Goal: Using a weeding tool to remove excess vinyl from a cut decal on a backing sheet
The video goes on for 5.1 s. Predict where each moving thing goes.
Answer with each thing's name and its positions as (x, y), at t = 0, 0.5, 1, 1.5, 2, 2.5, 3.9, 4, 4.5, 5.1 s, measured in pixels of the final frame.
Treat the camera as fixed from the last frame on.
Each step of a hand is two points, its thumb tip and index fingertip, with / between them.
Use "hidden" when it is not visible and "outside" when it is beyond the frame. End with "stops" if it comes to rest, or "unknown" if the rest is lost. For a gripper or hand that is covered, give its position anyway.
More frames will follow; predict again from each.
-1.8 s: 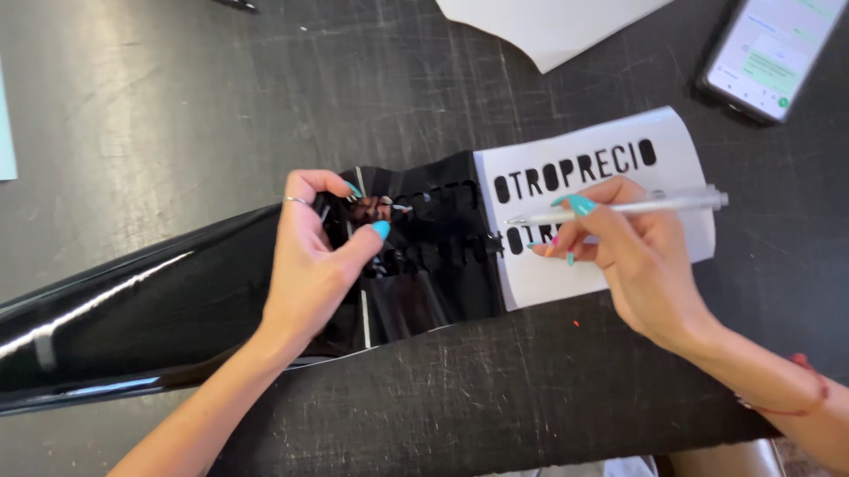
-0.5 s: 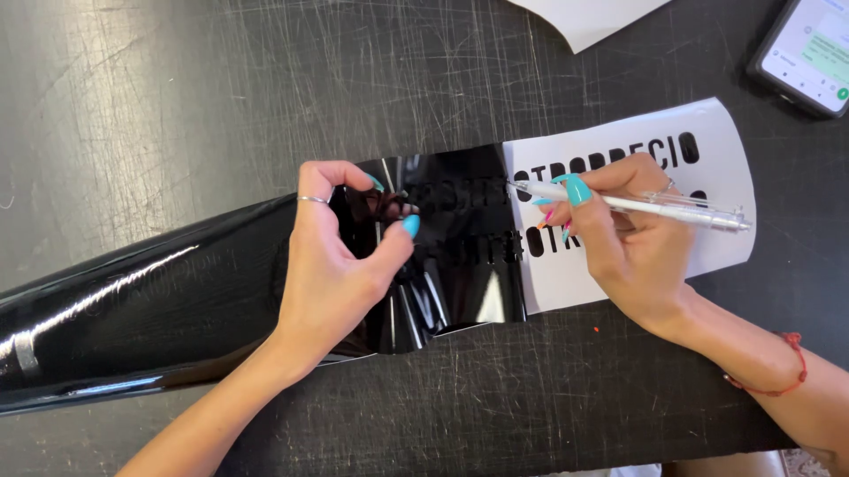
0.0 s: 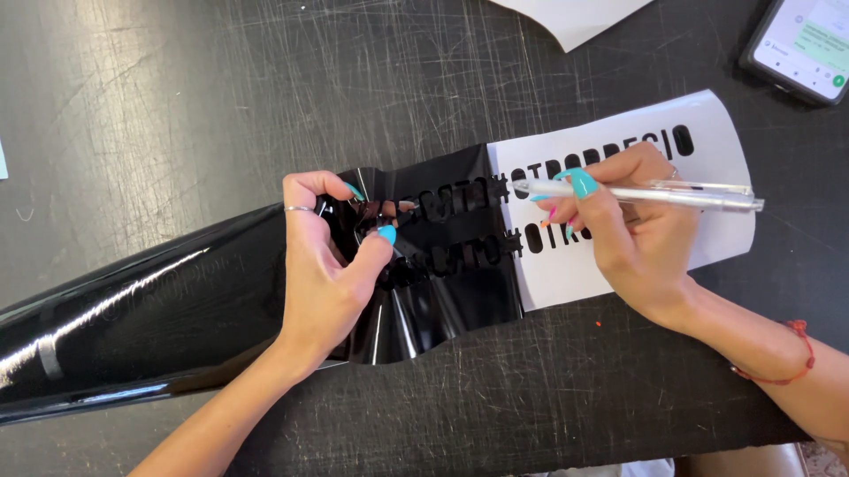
white weeding pen: (637, 195) (548, 233) (539, 234) (540, 233) (584, 266) (598, 258) (575, 276) (568, 269) (566, 264) (586, 308)
left hand: (384, 233)/(348, 201) (375, 234)/(342, 200) (368, 256)/(326, 224) (351, 256)/(311, 221) (347, 251)/(310, 217) (341, 247)/(310, 214) (366, 245)/(331, 215) (364, 247)/(323, 213) (337, 258)/(293, 221) (344, 251)/(298, 222)
right hand: (584, 176)/(576, 194) (497, 273)/(507, 186) (489, 308)/(505, 184) (487, 310)/(507, 182) (537, 288)/(525, 247) (578, 254)/(547, 226) (553, 275)/(546, 262) (549, 275)/(543, 248) (553, 259)/(530, 214) (554, 282)/(550, 292)

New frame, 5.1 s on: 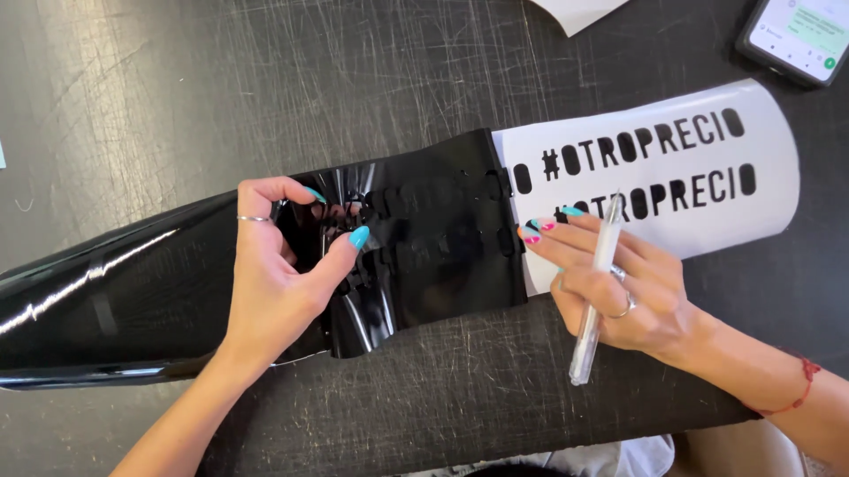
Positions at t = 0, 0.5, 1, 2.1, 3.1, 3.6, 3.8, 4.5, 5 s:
white weeding pen: (598, 286) (601, 302) (594, 302) (577, 300) (574, 283) (587, 303) (588, 300) (585, 302) (582, 308)
black vinyl decal sheet with white backing: (409, 242) (406, 244) (407, 245) (393, 244) (378, 247) stops
left hand: (356, 235)/(310, 206) (365, 228)/(315, 198) (366, 227)/(316, 197) (330, 226)/(294, 188) stops
right hand: (565, 262)/(563, 271) (557, 271)/(566, 287) (553, 293)/(558, 288) (550, 297)/(552, 285) (548, 278)/(552, 280) (554, 291)/(550, 283) (554, 288)/(557, 283) (551, 294)/(555, 289) (554, 303)/(555, 297)

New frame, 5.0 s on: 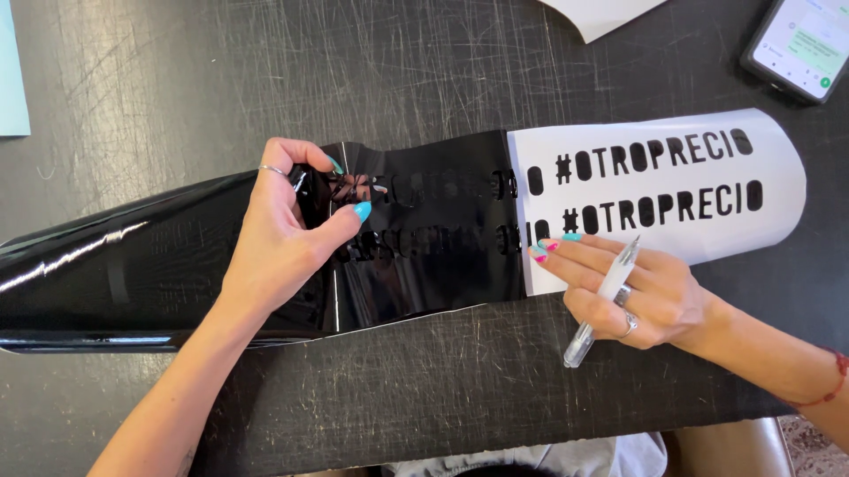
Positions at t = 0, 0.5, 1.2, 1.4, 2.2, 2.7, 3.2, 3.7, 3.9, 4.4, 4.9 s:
white weeding pen: (602, 302) (613, 298) (609, 295) (608, 294) (606, 295) (608, 295) (593, 229) (588, 242) (590, 236) (586, 240) (600, 241)
black vinyl decal sheet with white backing: (407, 235) (409, 234) (408, 236) (408, 236) (408, 235) (407, 235) (402, 235) (432, 227) (437, 224) (433, 225) (430, 231)
left hand: (357, 211)/(329, 172) (359, 211)/(331, 172) (358, 213)/(330, 174) (360, 214)/(332, 175) (359, 213)/(331, 173) (355, 215)/(331, 174) (379, 208)/(342, 173) (470, 159)/(437, 110) (440, 160)/(412, 117) (403, 184)/(373, 129) (363, 212)/(327, 178)
right hand: (575, 296)/(575, 291) (577, 284)/(580, 280) (576, 281)/(582, 282) (573, 283)/(576, 279) (569, 283)/(574, 283) (575, 282)/(579, 285) (556, 239)/(572, 227) (553, 242)/(568, 226) (553, 241)/(566, 220) (552, 243)/(563, 216) (557, 244)/(573, 232)

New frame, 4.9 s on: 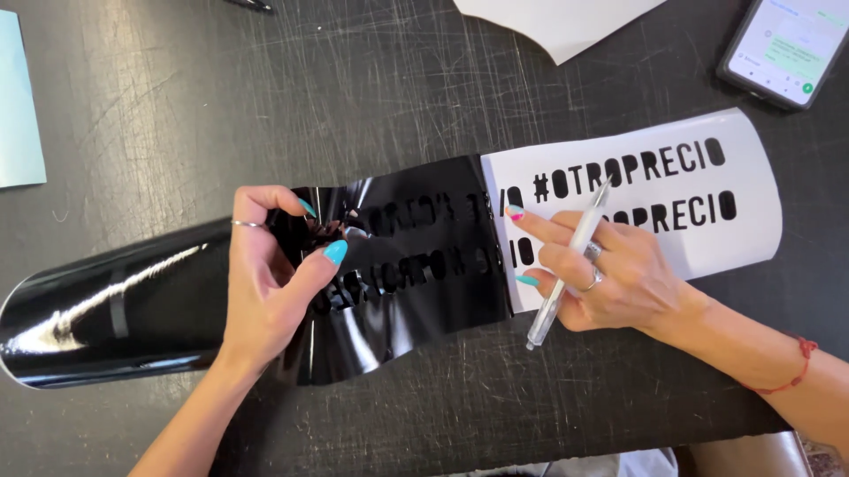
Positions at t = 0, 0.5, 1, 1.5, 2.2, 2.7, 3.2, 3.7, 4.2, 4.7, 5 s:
white weeding pen: (570, 262) (560, 269) (556, 259) (564, 270) (562, 274) (569, 272) (561, 258) (554, 261) (552, 265) (555, 252) (554, 254)
right hand: (530, 265)/(544, 254) (528, 275)/(535, 256) (521, 265)/(529, 237) (528, 275)/(539, 255) (529, 280)/(535, 256) (533, 278)/(538, 255) (519, 264)/(538, 258) (515, 272)/(514, 236) (512, 281)/(529, 253) (510, 268)/(534, 244) (510, 271)/(531, 243)

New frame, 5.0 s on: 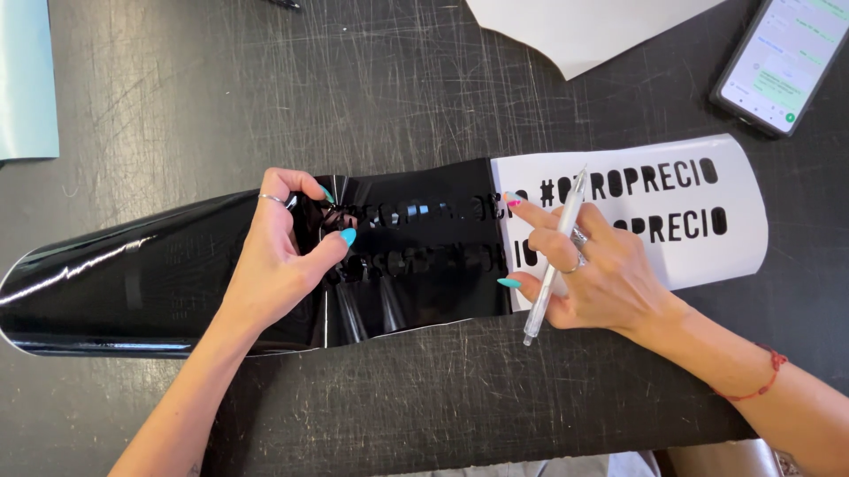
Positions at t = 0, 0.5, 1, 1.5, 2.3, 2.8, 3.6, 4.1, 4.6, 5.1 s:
white weeding pen: (557, 254) (550, 258) (539, 262) (565, 268) (422, 288) (353, 316) (321, 286) (281, 254) (267, 264) (264, 264)
black vinyl decal sheet with white backing: (395, 254) (399, 258) (406, 256) (391, 254) (238, 265) (175, 268) (125, 294) (60, 274) (81, 257) (98, 257)
left hand: (344, 234)/(320, 201) (351, 238)/(322, 206) (338, 238)/(307, 201) (323, 239)/(300, 201) (164, 233)/(135, 194) (119, 262)/(97, 233) (46, 288)/(11, 250) outside (94, 267)/(73, 235) (105, 274)/(74, 237)
right hand: (513, 269)/(535, 242) (508, 281)/(516, 211) (500, 284)/(523, 223) (520, 278)/(538, 234) (384, 296)/(389, 280) (310, 328)/(340, 318) (272, 273)/(299, 272) (256, 250)/(255, 256) (254, 257)/(257, 273) (253, 254)/(257, 269)

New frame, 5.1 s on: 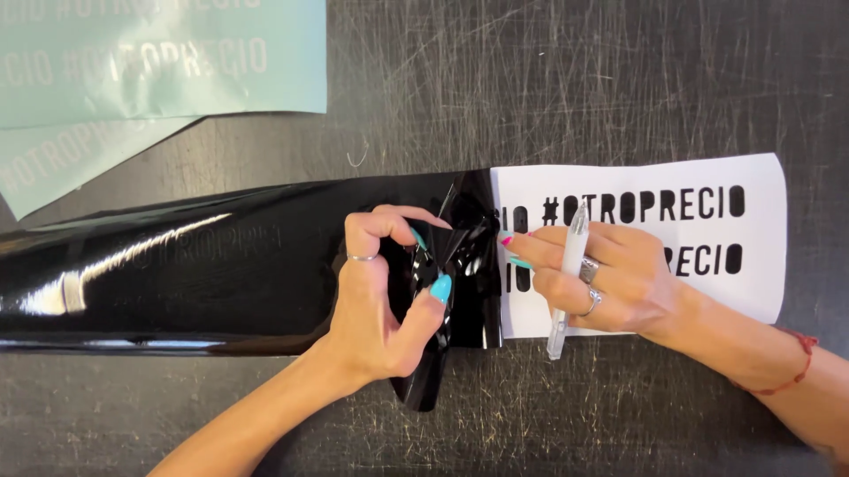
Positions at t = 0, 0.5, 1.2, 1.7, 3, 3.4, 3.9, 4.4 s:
white weeding pen: (568, 278) (575, 274) (626, 240) (614, 241) (616, 250) (617, 250) (621, 245) (612, 239)
left hand: (431, 286)/(404, 244) (414, 271)/(385, 231) (413, 291)/(401, 248) (411, 287)/(399, 245) (408, 286)/(394, 246) (386, 258)/(360, 227) (393, 259)/(365, 229) (393, 258)/(366, 229)
right hand: (554, 267)/(552, 282) (548, 269)/(559, 277) (570, 231)/(568, 230) (561, 234)/(560, 232) (563, 247)/(556, 244) (563, 248)/(557, 244) (562, 243)/(561, 244) (552, 240)/(551, 232)

